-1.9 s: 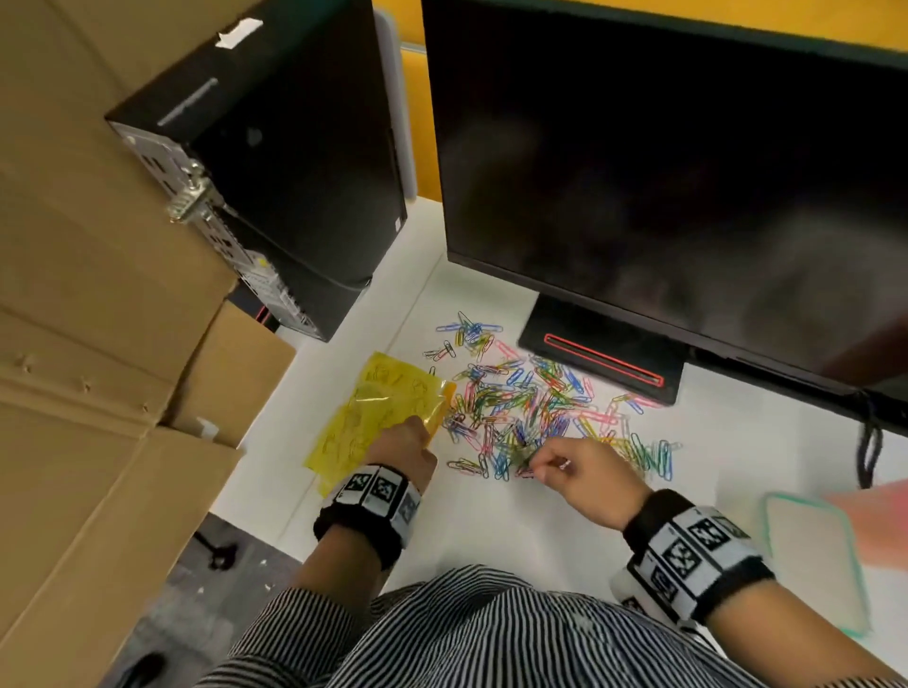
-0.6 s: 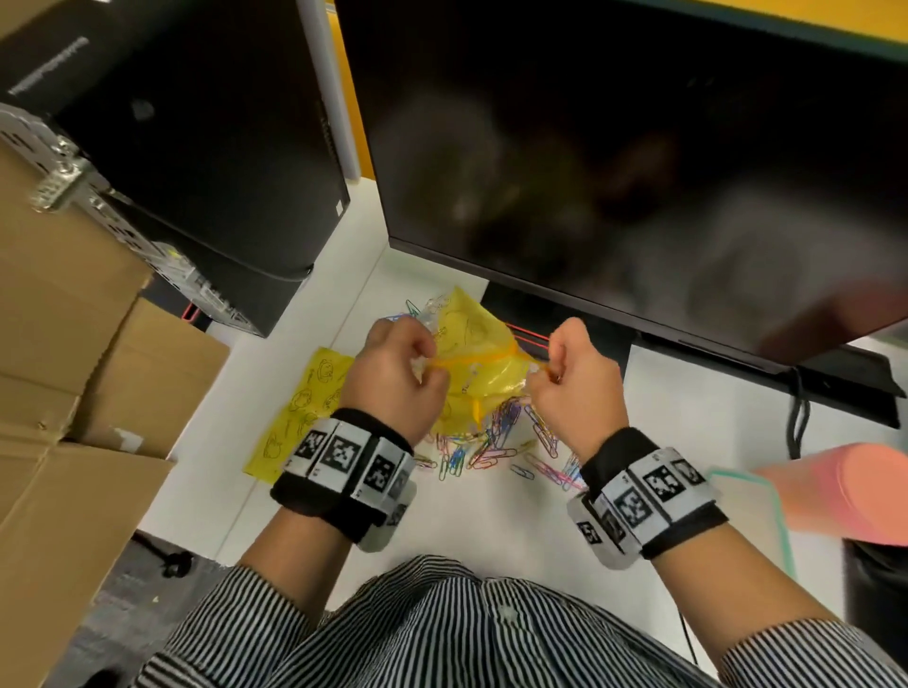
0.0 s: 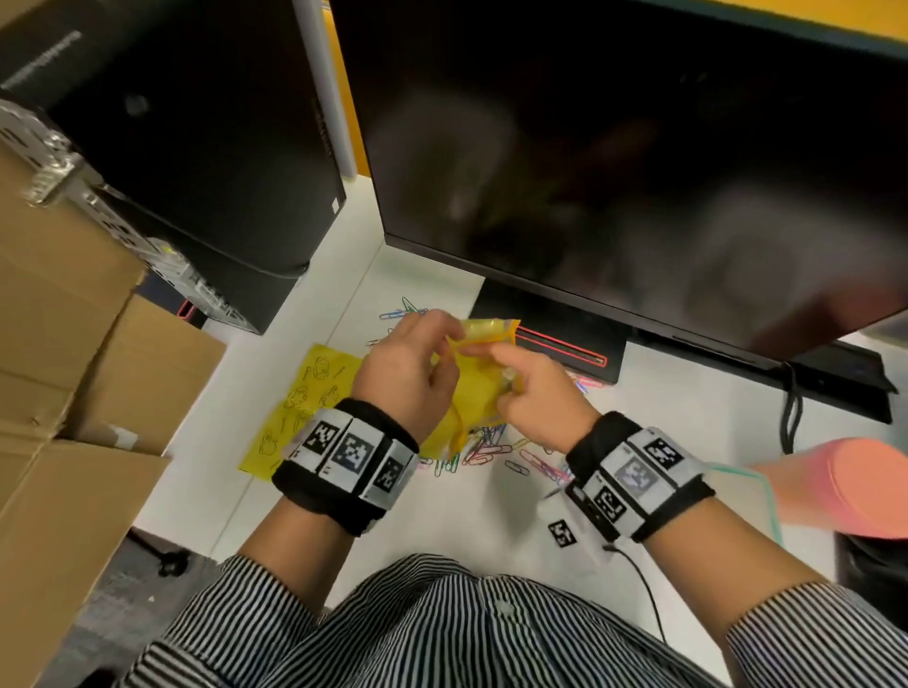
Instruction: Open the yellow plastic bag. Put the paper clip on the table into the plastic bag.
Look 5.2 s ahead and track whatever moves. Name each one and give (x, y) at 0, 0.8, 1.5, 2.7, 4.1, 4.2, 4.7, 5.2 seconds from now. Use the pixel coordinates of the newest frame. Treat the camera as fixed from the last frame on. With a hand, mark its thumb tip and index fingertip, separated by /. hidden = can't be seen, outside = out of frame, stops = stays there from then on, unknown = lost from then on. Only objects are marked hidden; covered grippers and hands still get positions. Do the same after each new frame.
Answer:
yellow plastic zip bag: (474, 380) (460, 431) (459, 451) (455, 444) (436, 433) (434, 434) (444, 433) (460, 447)
bunch of colorful paper clips: (490, 447) (548, 412) (533, 404) (520, 399) (505, 392) (505, 392) (515, 405) (513, 398)
left hand: (444, 358)/(463, 338) (463, 436)/(454, 418) (458, 467)/(461, 459) (448, 460)/(447, 456) (426, 450)/(421, 445) (425, 450)/(420, 445) (439, 445)/(431, 433) (451, 461)/(452, 453)
right hand: (511, 403)/(459, 353) (552, 459)/(588, 401) (560, 437)/(554, 433) (553, 433)/(546, 427) (590, 425)/(580, 376) (591, 426)/(579, 376) (517, 482)/(539, 402) (553, 446)/(534, 431)

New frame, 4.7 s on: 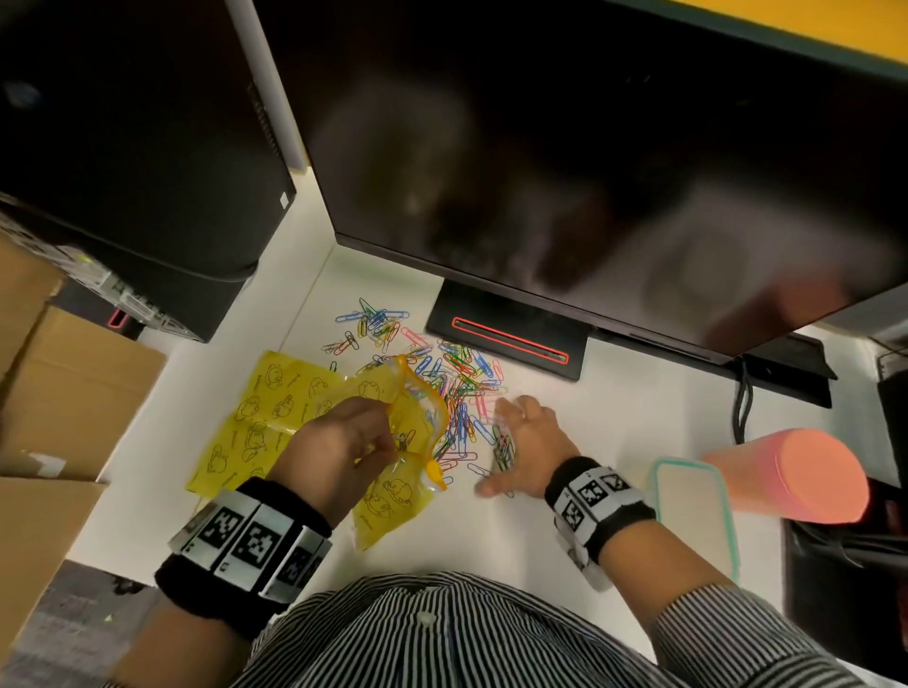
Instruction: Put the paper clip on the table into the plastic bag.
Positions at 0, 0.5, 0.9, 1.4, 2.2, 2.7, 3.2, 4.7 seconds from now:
yellow plastic zip bag: (400, 447) (418, 459) (421, 460) (395, 447) (402, 451) (429, 449) (410, 439) (400, 428)
bunch of colorful paper clips: (475, 411) (474, 402) (473, 408) (455, 400) (463, 419) (466, 404) (466, 406) (442, 383)
left hand: (396, 459)/(386, 448) (410, 474)/(409, 467) (420, 474)/(418, 473) (389, 462)/(387, 447) (394, 467)/(389, 464) (425, 461)/(425, 459) (397, 464)/(393, 463) (382, 461)/(377, 456)
right hand: (480, 486)/(502, 402) (516, 447)/(498, 432) (483, 431)/(480, 430) (497, 508)/(504, 440) (496, 430)/(484, 420) (467, 424)/(469, 405) (494, 406)/(479, 376) (455, 379)/(454, 354)

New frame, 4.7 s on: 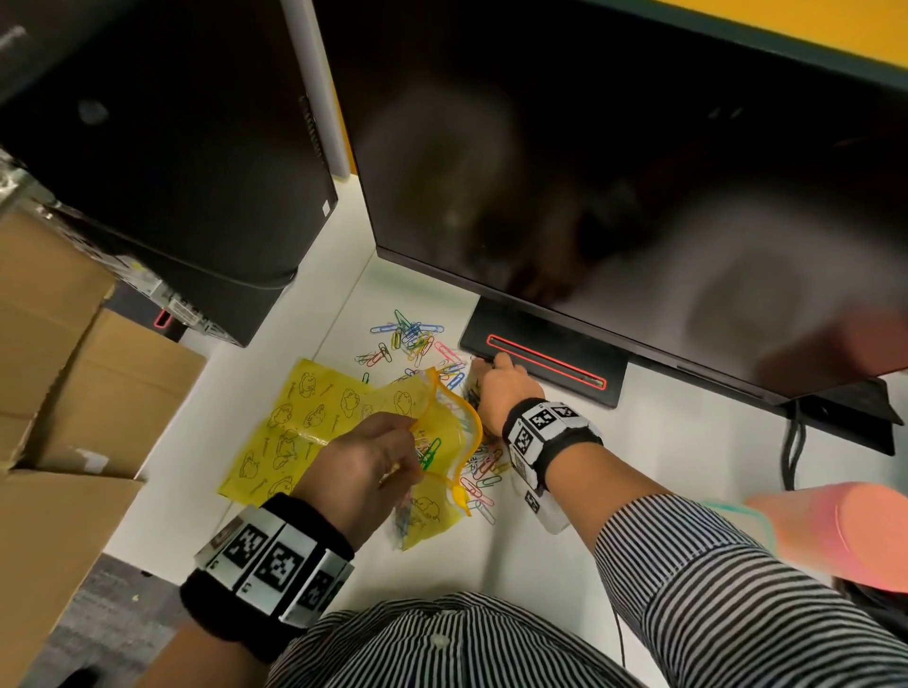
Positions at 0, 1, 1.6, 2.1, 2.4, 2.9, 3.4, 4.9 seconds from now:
yellow plastic zip bag: (434, 454) (439, 469) (453, 479) (452, 482) (449, 475) (436, 476) (438, 473) (299, 504)
yellow plastic zip bag: (295, 428) (295, 428) (295, 428) (295, 428) (295, 428) (295, 428) (295, 428) (329, 402)
bunch of colorful paper clips: (475, 404) (494, 432) (522, 447) (468, 443) (494, 435) (475, 464) (498, 455) (395, 391)
left hand: (413, 485)/(410, 483) (417, 495)/(415, 486) (435, 502)/(431, 501) (444, 502)/(441, 498) (428, 502)/(423, 503) (413, 498)/(413, 487) (419, 495)/(414, 487) (290, 529)/(282, 539)
right hand: (488, 399)/(487, 373) (510, 454)/(496, 399) (545, 448)/(543, 446) (472, 437)/(474, 433) (535, 490)/(544, 432) (486, 490)/(480, 440) (526, 448)/(518, 447) (305, 431)/(310, 415)

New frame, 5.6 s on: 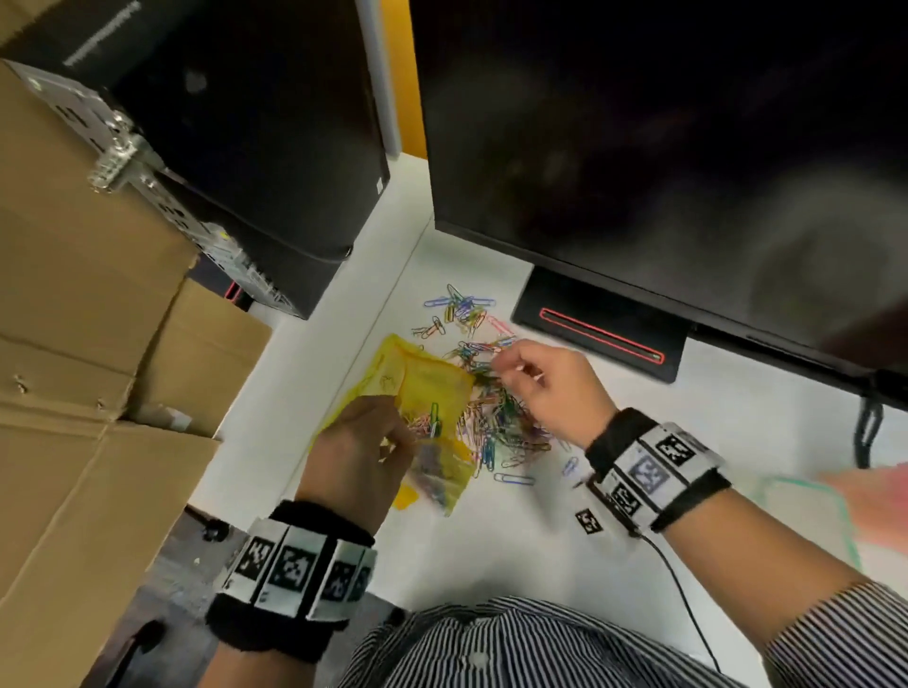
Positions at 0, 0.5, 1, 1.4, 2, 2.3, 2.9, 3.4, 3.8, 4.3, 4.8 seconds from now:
yellow plastic zip bag: (426, 437) (353, 450) (341, 446) (362, 442) (362, 453) (378, 436) (445, 450) (466, 462) (505, 463) (489, 438) (478, 446)
yellow plastic zip bag: (397, 376) (357, 376) (331, 401) stops
bunch of colorful paper clips: (497, 411) (486, 387) (474, 410) (474, 416) (519, 443) (527, 469) (539, 469) (541, 464) (584, 470) (555, 477) (538, 460)
left hand: (405, 456)/(401, 455) (329, 485)/(332, 485) (319, 489)/(326, 488) (344, 488)/(344, 485) (346, 484)/(344, 488) (357, 469)/(354, 469) (409, 475)/(409, 475) (440, 490)/(443, 480) (483, 485)/(484, 468) (463, 459)/(460, 458) (448, 470)/(448, 468)
right hand: (505, 374)/(488, 369) (394, 454)/(376, 425) (435, 331)/(438, 302) (455, 354)/(444, 340) (475, 431)/(452, 404) (507, 386)/(495, 345) (568, 450)/(555, 393) (589, 440)/(571, 434) (584, 417)/(586, 406) (592, 476)/(599, 422) (585, 462)/(572, 444)

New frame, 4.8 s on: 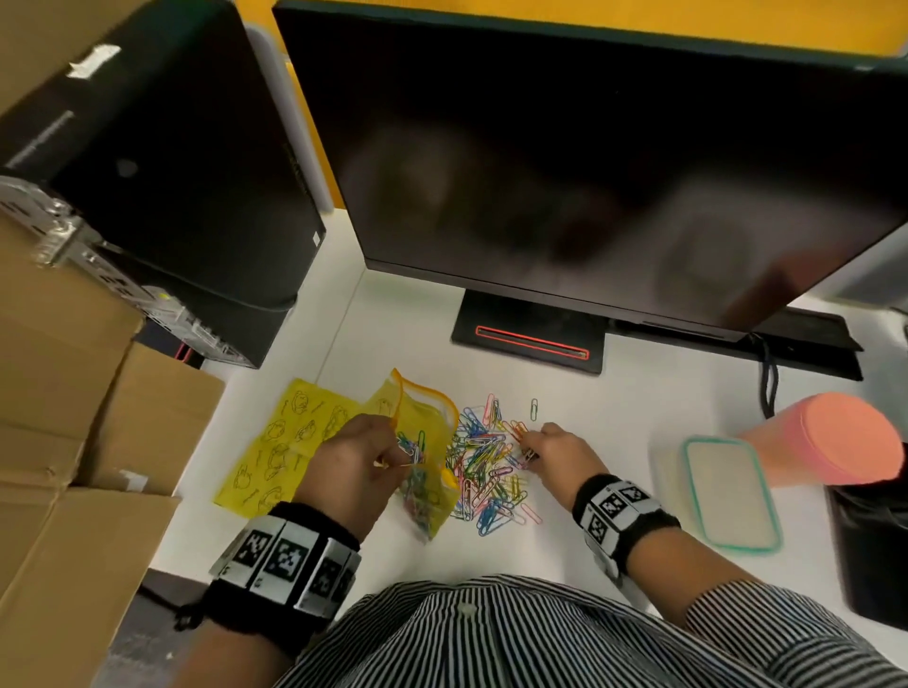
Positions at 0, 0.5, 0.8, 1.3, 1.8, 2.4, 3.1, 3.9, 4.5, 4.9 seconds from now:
yellow plastic zip bag: (421, 451) (443, 450) (451, 458) (416, 442) (426, 447) (446, 435) (407, 442) (451, 436) (451, 436) (413, 458)
bunch of colorful paper clips: (490, 462) (506, 458) (493, 472) (484, 463) (490, 457) (500, 454) (467, 470) (505, 426) (504, 458) (492, 465)
left hand: (398, 478)/(395, 474) (419, 476)/(422, 464) (431, 472)/(432, 469) (402, 472)/(393, 467) (406, 476)/(403, 471) (430, 461)/(429, 458) (388, 474)/(380, 459) (431, 460)/(433, 447) (435, 455)/(436, 439) (392, 488)/(393, 485)
right hand: (532, 457)/(519, 444) (541, 429)/(543, 414) (459, 436)/(447, 407) (498, 514)/(516, 428) (533, 452)/(520, 444) (474, 396)/(474, 391) (484, 439)/(461, 420) (517, 386)/(506, 370) (482, 389)/(459, 389) (542, 529)/(546, 492)

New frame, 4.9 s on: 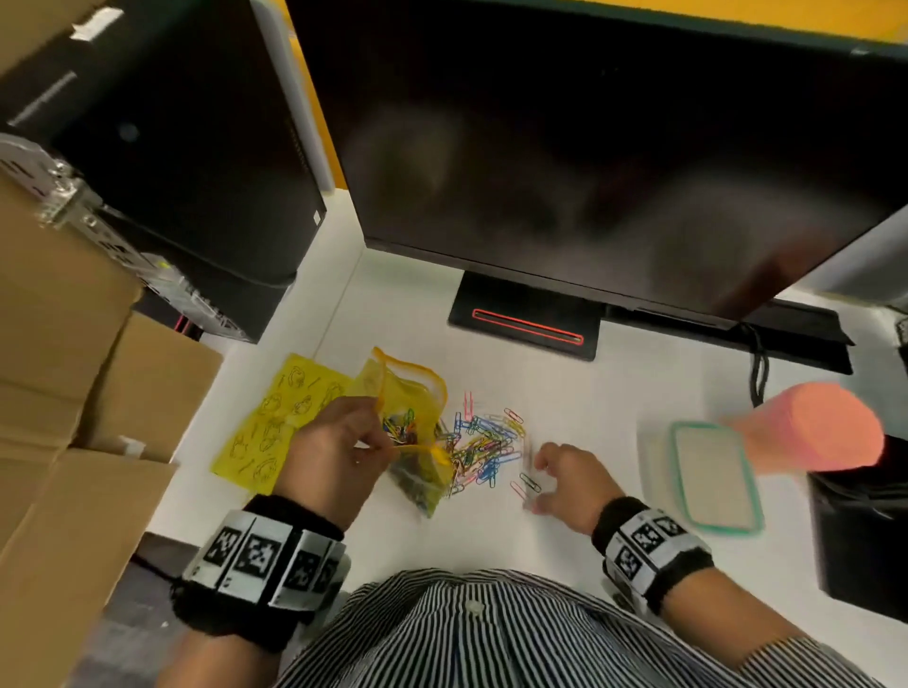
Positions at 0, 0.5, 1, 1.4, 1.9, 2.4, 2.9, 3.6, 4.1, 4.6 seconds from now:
yellow plastic zip bag: (406, 430) (423, 500) (404, 476) (386, 454) (355, 478) (407, 456) (410, 449) (416, 461) (407, 452) (395, 458)
bunch of colorful paper clips: (484, 444) (476, 450) (471, 446) (445, 461) (472, 432) (487, 433) (499, 463) (508, 462) (496, 470) (529, 434)
left hand: (384, 458)/(385, 454) (402, 537)/(396, 539) (376, 513)/(376, 513) (359, 478)/(358, 478) (330, 505)/(324, 509) (385, 485)/(385, 477) (391, 480)/(387, 479) (389, 494)/(396, 479) (382, 485)/(380, 474) (372, 489)/(370, 489)
right hand: (530, 506)/(535, 471) (512, 457)/(496, 426) (518, 432)/(504, 429) (414, 392)/(415, 383) (457, 464)/(427, 447) (486, 408)/(472, 400) (451, 401)/(443, 366) (493, 421)/(476, 422) (459, 393)/(439, 368) (481, 475)/(469, 474)

